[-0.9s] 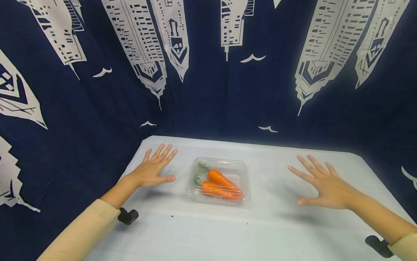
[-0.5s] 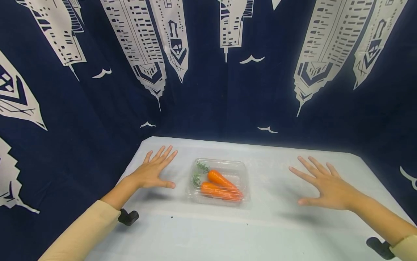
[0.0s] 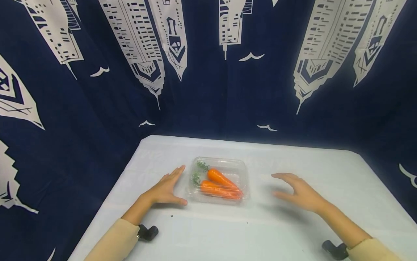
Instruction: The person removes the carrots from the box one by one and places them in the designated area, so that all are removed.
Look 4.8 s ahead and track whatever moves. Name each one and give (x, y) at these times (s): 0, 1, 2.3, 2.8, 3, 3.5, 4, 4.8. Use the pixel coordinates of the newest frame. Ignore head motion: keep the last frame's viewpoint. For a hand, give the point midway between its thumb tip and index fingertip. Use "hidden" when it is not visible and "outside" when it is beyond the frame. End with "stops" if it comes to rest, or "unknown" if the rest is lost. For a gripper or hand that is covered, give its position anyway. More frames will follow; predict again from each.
left hand: (190, 183) (202, 183) stops
right hand: (277, 184) (252, 194) (253, 187) (254, 168) (254, 161) (255, 145) (251, 148) (249, 154)

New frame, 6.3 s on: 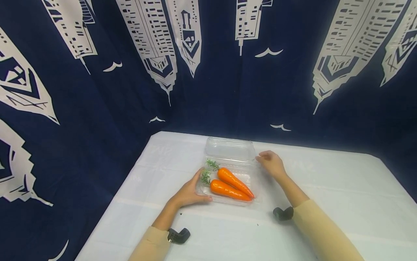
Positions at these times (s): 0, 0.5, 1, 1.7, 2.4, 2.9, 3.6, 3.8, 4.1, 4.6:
orange carrot with green top: (229, 190) (229, 190) (226, 190) (226, 190) (227, 185) (230, 178) (247, 170) (255, 170) (265, 171) (276, 173)
right hand: (263, 156) (242, 169) (229, 187) (226, 190) (227, 183) (230, 177) (249, 164) (256, 163) (267, 163) (280, 165)

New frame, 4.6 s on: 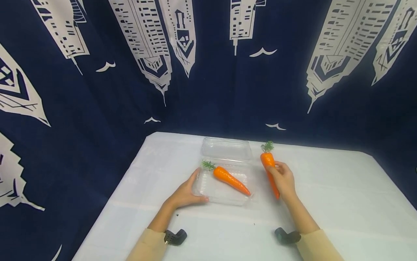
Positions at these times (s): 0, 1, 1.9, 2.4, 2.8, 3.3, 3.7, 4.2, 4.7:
right hand: (275, 164) (277, 170) (274, 171) (278, 171) (281, 164) (249, 163) (235, 169) (231, 174) (230, 176)

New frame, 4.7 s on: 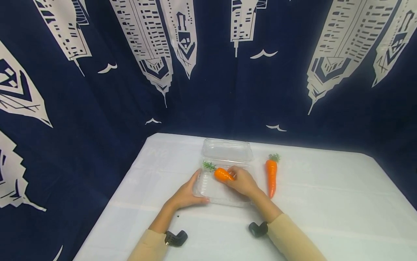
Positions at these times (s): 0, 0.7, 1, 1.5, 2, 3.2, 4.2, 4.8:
orange carrot with green top: (231, 180) (231, 179) (230, 178) (231, 175) (233, 172) (268, 171) (295, 177) (305, 180)
right hand: (231, 177) (230, 178) (229, 176) (230, 173) (233, 167) (271, 165) (301, 170) (312, 172)

